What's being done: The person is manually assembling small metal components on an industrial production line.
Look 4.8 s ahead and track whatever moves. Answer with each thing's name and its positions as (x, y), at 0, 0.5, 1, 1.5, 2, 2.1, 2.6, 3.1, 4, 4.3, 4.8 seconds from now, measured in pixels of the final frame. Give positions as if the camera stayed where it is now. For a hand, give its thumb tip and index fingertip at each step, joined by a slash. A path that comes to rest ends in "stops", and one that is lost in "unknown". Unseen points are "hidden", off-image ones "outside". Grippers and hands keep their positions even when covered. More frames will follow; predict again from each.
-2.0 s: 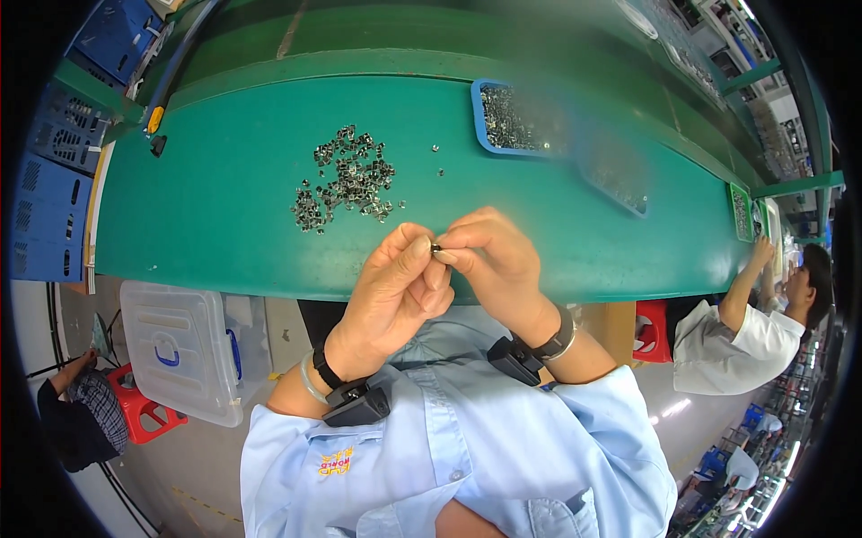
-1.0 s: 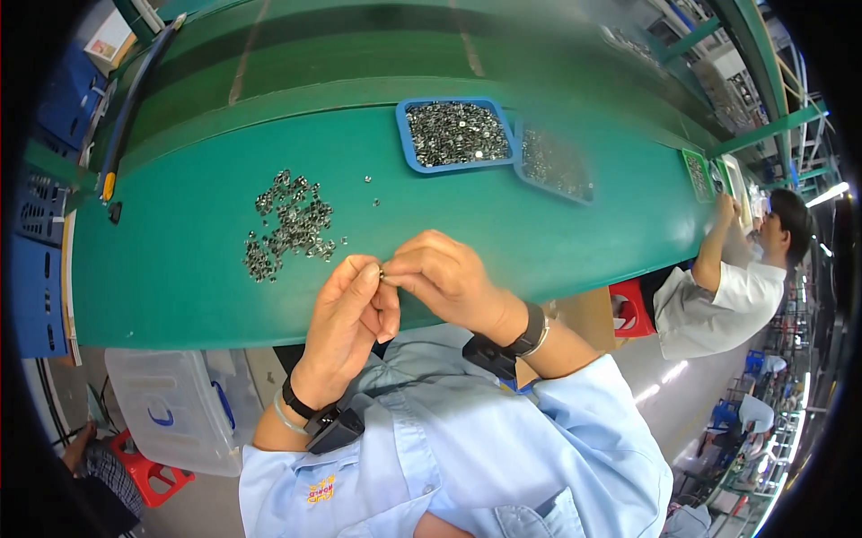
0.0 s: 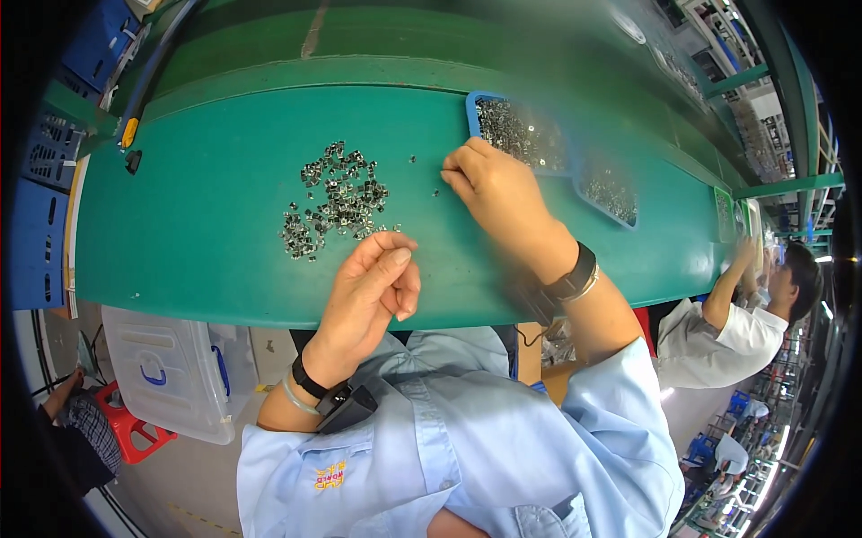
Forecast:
small metal component: (412, 159) (407, 179) (434, 252) (435, 267) (434, 278) (437, 280) (442, 283) (442, 292) (446, 286) (452, 284) hidden
left hand: (400, 251)/(413, 247) (395, 246)/(407, 245) (415, 248)/(432, 258) (422, 260)/(438, 263) (418, 267)/(427, 274) (420, 272)/(428, 278) (417, 269)/(430, 282) (423, 277)/(436, 285) (427, 269)/(434, 288) (435, 269)/(443, 286) (397, 256)/(411, 256)
right hand: (445, 178)/(450, 170) (419, 181)/(420, 174) (439, 264)/(437, 244) (443, 272)/(441, 257) (436, 287)/(441, 276) (437, 288)/(441, 275) (443, 290)/(446, 279) (442, 295)/(448, 286) (446, 288)/(446, 277) (446, 292)/(449, 283) (543, 156)/(546, 144)

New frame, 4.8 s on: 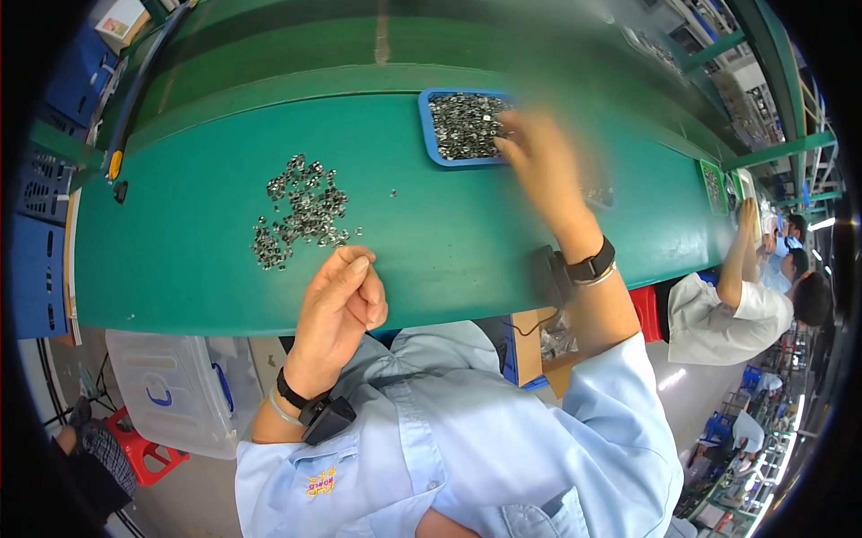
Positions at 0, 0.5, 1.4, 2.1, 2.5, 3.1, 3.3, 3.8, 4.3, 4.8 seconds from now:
small metal component: (393, 192) (383, 206) (392, 268) (396, 275) (396, 266) (395, 285) (394, 286) (396, 279) (403, 278) hidden
left hand: (356, 258)/(370, 257) (357, 257)/(371, 256) (377, 259)/(397, 267) (380, 262)/(390, 270) (383, 259)/(391, 267) (375, 273)/(391, 274) (376, 272)/(389, 278) (372, 264)/(381, 280) (385, 262)/(394, 278) (375, 258)/(391, 262)
right hand: (498, 143)/(501, 130) (397, 209)/(395, 197) (405, 268)/(404, 257) (402, 280)/(403, 264) (405, 271)/(405, 260) (404, 286)/(400, 274) (404, 287)/(400, 275) (401, 285)/(402, 272) (406, 281)/(410, 272) (487, 168)/(491, 160)

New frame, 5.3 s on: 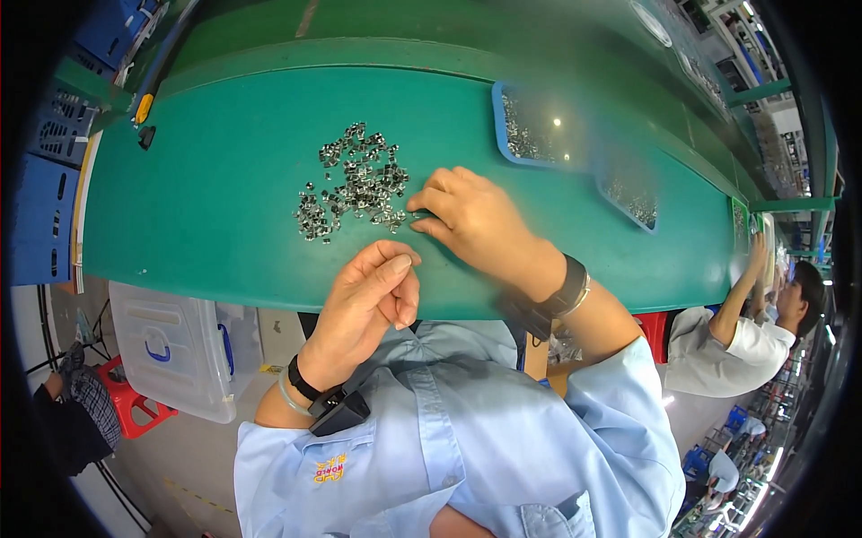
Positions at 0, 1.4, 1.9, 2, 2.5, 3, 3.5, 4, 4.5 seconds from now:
small metal component: (412, 215) (451, 255) (451, 256) (452, 258) (454, 257) (457, 262) (458, 265) stops
left hand: (398, 257)/(413, 263) (440, 250)/(447, 256) (438, 250)/(450, 256) (439, 252)/(451, 255) (441, 254)/(453, 257) (441, 255)/(449, 260) (449, 255)/(458, 260) (450, 257)/(458, 264) (451, 258)/(447, 268)
right hand: (428, 218)/(424, 205) (458, 267)/(451, 247) (456, 265)/(452, 249) (455, 268)/(452, 251) (461, 268)/(458, 250) (462, 270)/(462, 255) (465, 275)/(471, 263) (464, 279)/(471, 268) (469, 270)/(474, 263)

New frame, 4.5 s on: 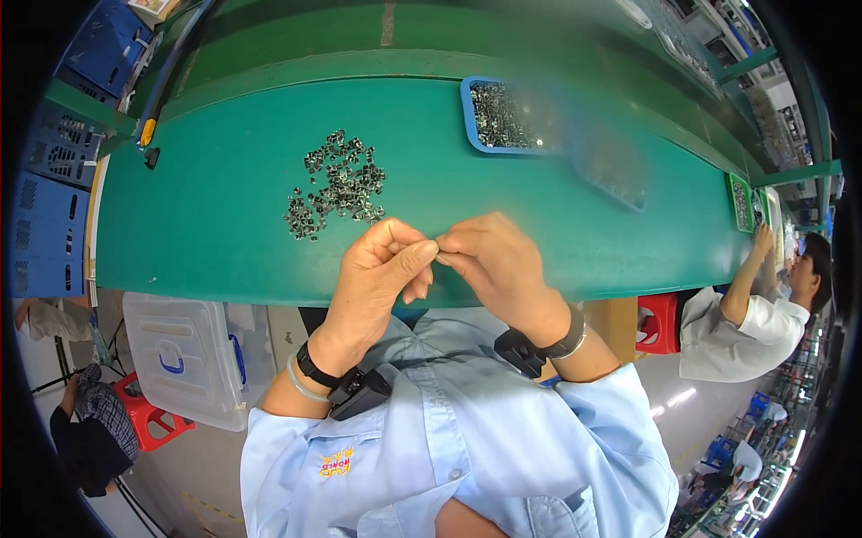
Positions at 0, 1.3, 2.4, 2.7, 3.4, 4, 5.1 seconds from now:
small metal component: hidden hidden hidden hidden hidden (448, 184) (456, 264)
left hand: (424, 242)/(423, 252) (418, 246)/(424, 260) (392, 230)/(403, 235) (386, 237)/(397, 241) (382, 237)/(397, 235) (390, 236)/(403, 234) (444, 257)/(450, 263)
right hand: (445, 255)/(446, 245) (438, 269)/(443, 258) (522, 163)/(520, 158) (467, 118)/(448, 102) (457, 155)/(442, 149) (458, 191)/(458, 179) (460, 272)/(465, 260)

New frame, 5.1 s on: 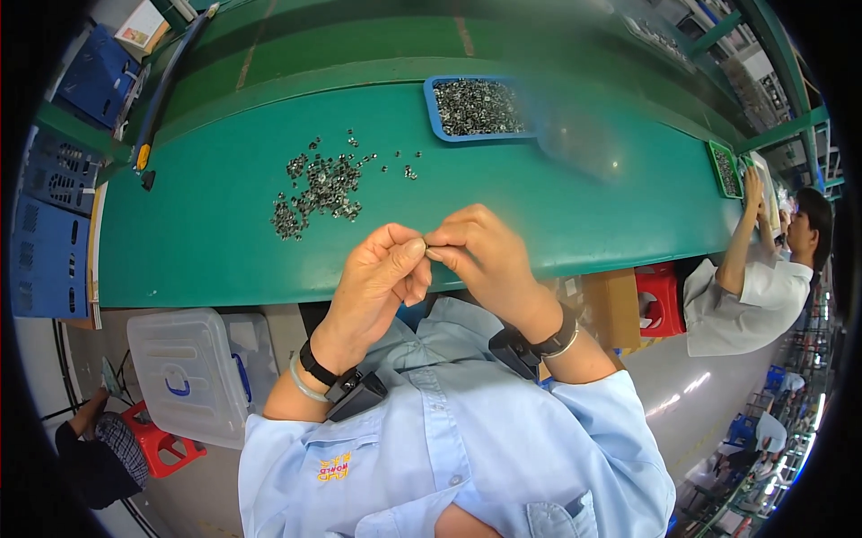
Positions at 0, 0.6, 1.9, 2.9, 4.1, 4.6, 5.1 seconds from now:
small metal component: (427, 246) (488, 203) (450, 262) hidden hidden hidden hidden
small metal component: (418, 153) (418, 153) (418, 153) (418, 153) (433, 204) (433, 217) (436, 228)
left hand: (414, 239)/(422, 246) (478, 193)/(482, 208) (426, 245)/(439, 267) (406, 204)/(418, 215) (422, 208)/(431, 209) (421, 214)/(431, 217) (425, 216)/(430, 221)
right hand: (433, 254)/(435, 241) (489, 215)/(496, 205) (451, 264)/(454, 258) (501, 110)/(503, 105) (442, 205)/(436, 204) (440, 224)/(443, 210) (440, 232)/(445, 222)

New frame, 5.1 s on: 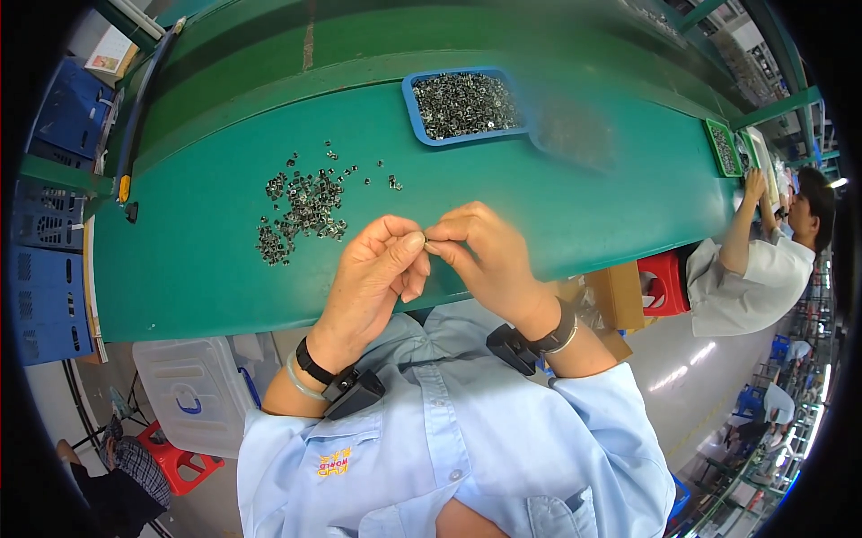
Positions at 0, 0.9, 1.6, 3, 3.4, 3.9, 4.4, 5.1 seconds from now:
small metal component: hidden hidden hidden (401, 186) (405, 201) (409, 219) (413, 238) (414, 241)
left hand: (412, 233)/(419, 236) (401, 233)/(413, 245) (402, 239)/(411, 248) (374, 232)/(385, 239) (374, 228)/(388, 232) (401, 232)/(410, 232) (396, 235)/(409, 239) (397, 233)/(411, 244)
right hand: (431, 246)/(434, 236) (425, 250)/(432, 240) (425, 256)/(430, 247) (412, 185)/(419, 173) (412, 214)/(410, 191) (416, 253)/(393, 214) (425, 249)/(424, 232) (424, 249)/(425, 239)

